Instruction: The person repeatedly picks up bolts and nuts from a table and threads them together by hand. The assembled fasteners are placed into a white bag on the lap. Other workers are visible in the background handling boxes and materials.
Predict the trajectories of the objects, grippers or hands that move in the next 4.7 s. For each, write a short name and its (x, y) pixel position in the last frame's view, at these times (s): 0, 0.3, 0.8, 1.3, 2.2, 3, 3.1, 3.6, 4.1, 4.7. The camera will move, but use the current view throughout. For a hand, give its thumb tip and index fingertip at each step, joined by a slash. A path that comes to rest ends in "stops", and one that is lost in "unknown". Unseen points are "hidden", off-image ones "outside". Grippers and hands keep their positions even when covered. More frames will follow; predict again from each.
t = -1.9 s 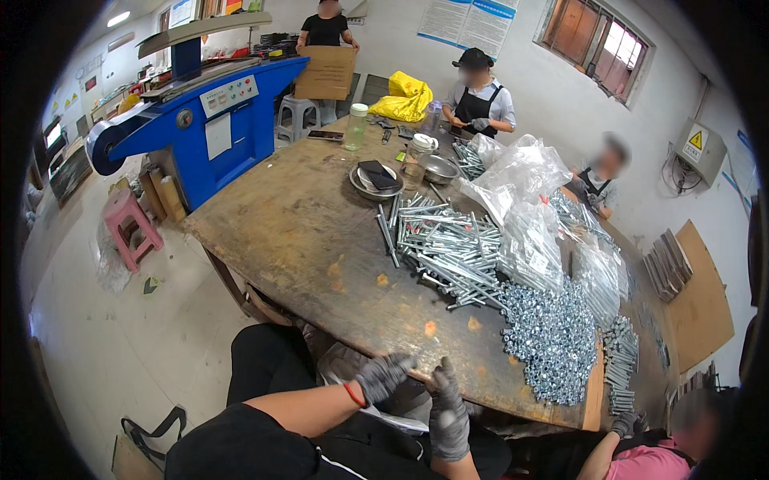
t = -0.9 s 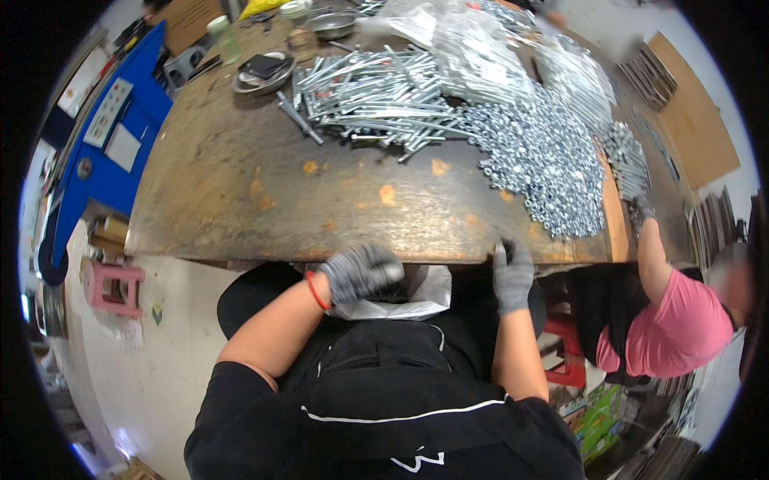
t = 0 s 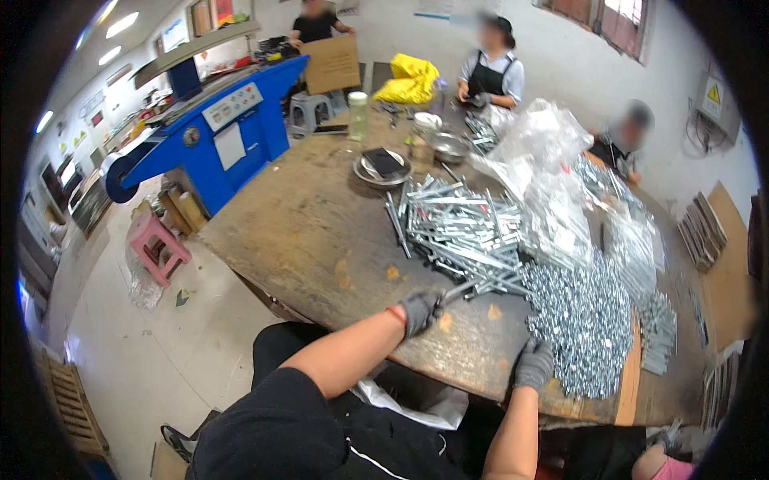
long silver bolt: (452, 294) (401, 318) (402, 342) (420, 396) (420, 348) hidden hidden hidden hidden hidden
long silver bolt: hidden hidden hidden hidden hidden hidden hidden hidden (384, 266) (426, 356)
small silver hex nut: hidden hidden (463, 365) (451, 398) (441, 334) hidden hidden hidden hidden hidden
left hand: (439, 291)/(442, 299) (402, 356)/(412, 364) (396, 360)/(408, 351) (406, 401)/(414, 396) (405, 363)/(413, 366) (414, 408)/(413, 396) (421, 408)/(428, 403) (405, 239)/(395, 235) (385, 286)/(389, 282) (412, 373)/(419, 374)
right hand: (530, 338)/(537, 347) (531, 340)/(535, 341) (460, 372)/(465, 364) (450, 402)/(454, 390) (450, 397)/(454, 368) (472, 405)/(476, 401) (516, 391)/(521, 386) (524, 345)/(541, 342) (525, 340)/(534, 333) (468, 373)/(465, 366)

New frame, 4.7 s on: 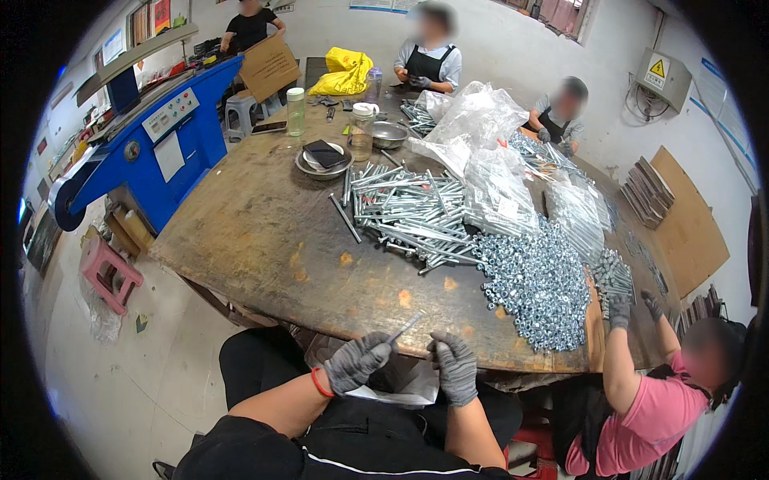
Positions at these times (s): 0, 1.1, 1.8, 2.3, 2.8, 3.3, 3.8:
long silver bolt: (400, 331) (417, 375) (403, 386) (402, 393) (393, 396) hidden hidden
small silver hex nut: (434, 341) (444, 369) (433, 383) (430, 395) (421, 401) hidden hidden
left hand: (389, 350)/(396, 350) (407, 383)/(414, 375) (396, 391)/(393, 389) (391, 398)/(390, 396) (384, 394)/(378, 391) (397, 391)/(401, 387) (356, 229)/(354, 229)
right hand: (442, 344)/(438, 338) (468, 359)/(427, 340) (433, 376)/(430, 377) (427, 397)/(429, 391) (425, 391)/(425, 407) (483, 339)/(496, 334) (486, 305)/(497, 307)

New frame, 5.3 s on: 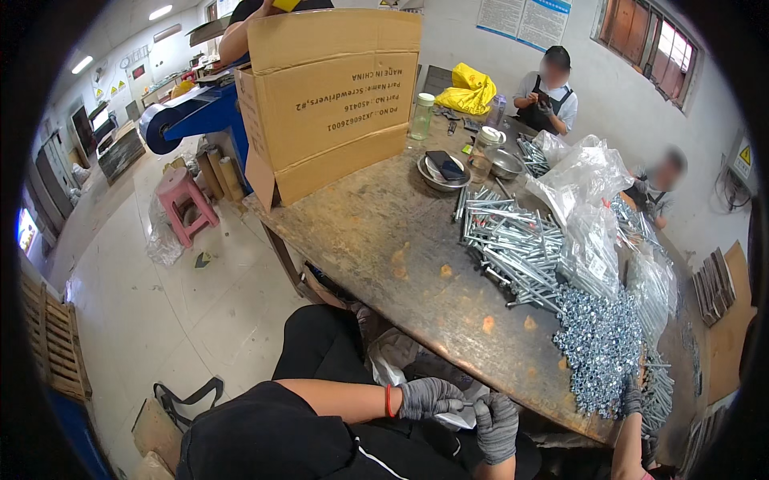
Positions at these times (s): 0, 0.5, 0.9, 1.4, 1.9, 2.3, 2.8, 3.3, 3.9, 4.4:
long silver bolt: (463, 404) (458, 415) (451, 412) (465, 398) (464, 397) (442, 346) (435, 383) hidden hidden hidden
bunch of long silver bolts: hidden hidden hidden hidden hidden hidden (512, 235) (512, 235) (513, 242) (517, 263)
small silver hex nut: hidden (476, 414) (478, 406) (481, 397) (466, 357) (455, 328) (466, 399) hidden hidden hidden
left hand: (457, 409)/(458, 409) (453, 411)/(450, 423) (451, 419)/(446, 431) (459, 403)/(460, 408) (457, 408)/(465, 399) (454, 347)/(459, 353) (450, 399)/(454, 392) (479, 368)/(482, 363) (514, 236)/(501, 224) (500, 255)/(478, 247)
right hand: (477, 404)/(481, 403) (474, 417)/(468, 408) (474, 428)/(463, 414) (475, 402)/(478, 396) (472, 396)/(483, 399) (486, 388)/(465, 362) (473, 409)/(478, 401) (528, 395)/(529, 393) (535, 377)/(537, 379) (554, 344)/(558, 344)

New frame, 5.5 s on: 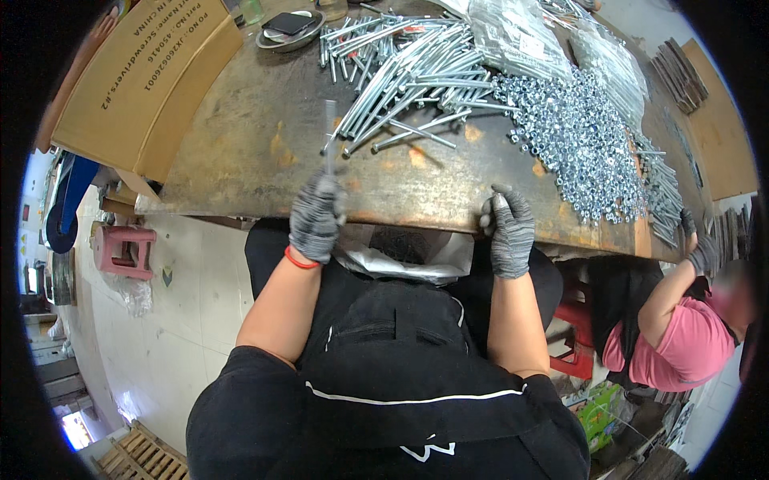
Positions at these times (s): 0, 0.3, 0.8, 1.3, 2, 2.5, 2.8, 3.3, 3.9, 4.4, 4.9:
long silver bolt: (330, 150) (420, 222) (418, 265) (395, 201) hidden hidden hidden hidden hidden hidden hidden
long silver bolt: (373, 130) (373, 130) (373, 130) (373, 130) (373, 130) (377, 113) (434, 210) (440, 260) (394, 176) hidden hidden
long silver bolt: (423, 133) (423, 133) (423, 133) (423, 133) (423, 133) (423, 133) (423, 133) (423, 133) (423, 133) (423, 133) (426, 117)
small silver hex nut: hidden (461, 224) (456, 263) (413, 171) hidden hidden hidden hidden hidden hidden hidden
small silver hex nut: hidden hidden hidden hidden hidden hidden (481, 213) (477, 258) (410, 151) hidden hidden
left hand: (334, 180)/(342, 171) (403, 241)/(408, 228) (402, 269)/(410, 261) (396, 228)/(405, 231) (420, 210)/(421, 194) (383, 125)/(381, 116) (416, 223)/(421, 207) (424, 270)/(433, 257) (394, 214)/(403, 204) (430, 266)/(432, 254) (433, 115)/(431, 102)
right hand: (497, 198)/(491, 190) (465, 227)/(462, 218) (459, 268)/(461, 253) (468, 253)/(443, 214) (517, 190)/(531, 177) (506, 170)/(512, 166) (481, 221)/(481, 208) (482, 265)/(482, 249) (476, 269)/(452, 220) (508, 180)/(522, 170) (516, 160)/(521, 154)

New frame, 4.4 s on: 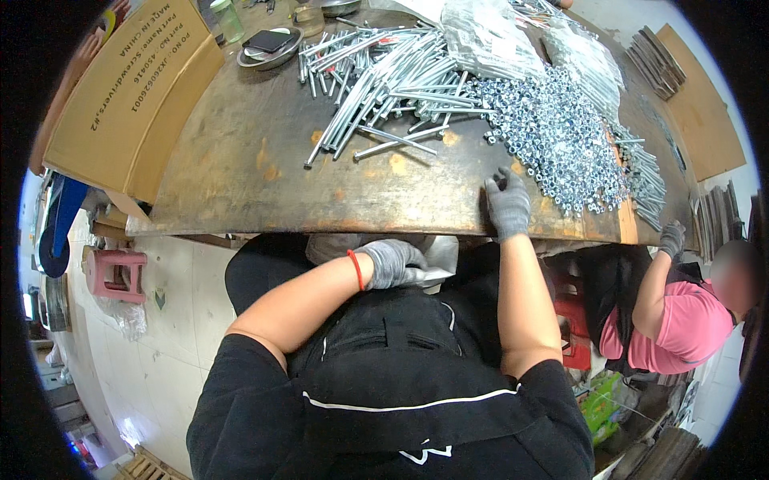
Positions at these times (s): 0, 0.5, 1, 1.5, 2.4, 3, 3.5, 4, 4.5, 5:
long silver bolt: (404, 140) (403, 124) (418, 243) (422, 262) (404, 267) (392, 257) hidden hidden hidden hidden
long silver bolt: (400, 142) (400, 142) (400, 142) (400, 142) (400, 142) (400, 142) (400, 142) (409, 169) (412, 254) (433, 282)
small silver hex nut: hidden hidden (450, 235) (452, 255) (429, 255) (437, 258) hidden hidden hidden hidden
small silver hex nut: hidden hidden hidden hidden hidden hidden hidden hidden (445, 245) (471, 272)
left hand: (416, 270)/(418, 259) (409, 123)/(406, 110) (424, 249)/(432, 236) (429, 270)/(432, 256) (410, 269)/(423, 259) (417, 262)/(417, 251) (439, 204)/(443, 187) (407, 184)/(411, 168) (407, 264)/(410, 252) (433, 280)/(438, 276)
right hand: (486, 179)/(500, 169) (493, 159)/(497, 153) (449, 246)/(449, 232) (445, 250)/(447, 253) (432, 260)/(430, 245) (449, 252)/(446, 273) (516, 177)/(531, 167) (498, 207)/(502, 199) (444, 253)/(442, 242) (482, 245)/(455, 247)

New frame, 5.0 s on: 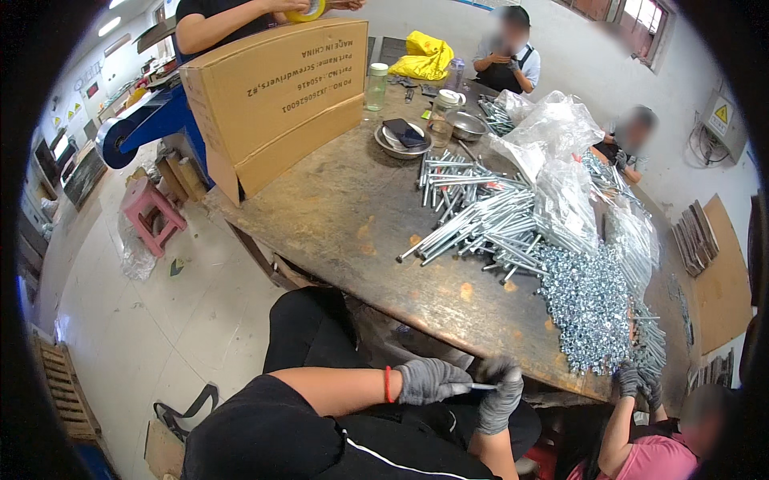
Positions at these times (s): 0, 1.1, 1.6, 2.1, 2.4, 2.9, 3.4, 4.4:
white woven bag: (415, 348) (425, 360) (412, 360) (405, 364) (410, 369) (423, 374) (418, 365) (418, 365)
long silver bolt: hidden (422, 242) (422, 242) (422, 242) (422, 242) (422, 242) (422, 241) (462, 364)
left hand: (462, 386)/(463, 386) (435, 343)/(439, 333) (424, 390)/(428, 378) (389, 333)/(386, 321) (378, 346)/(379, 341) (390, 358)/(382, 349) (422, 261)/(403, 245) (447, 373)/(450, 366)
right hand: (515, 369)/(491, 366) (454, 374)/(465, 364) (453, 375)/(460, 369) (455, 345)/(466, 339) (467, 380)/(474, 376) (468, 391)/(485, 385) (534, 317)/(552, 310) (489, 372)/(491, 363)

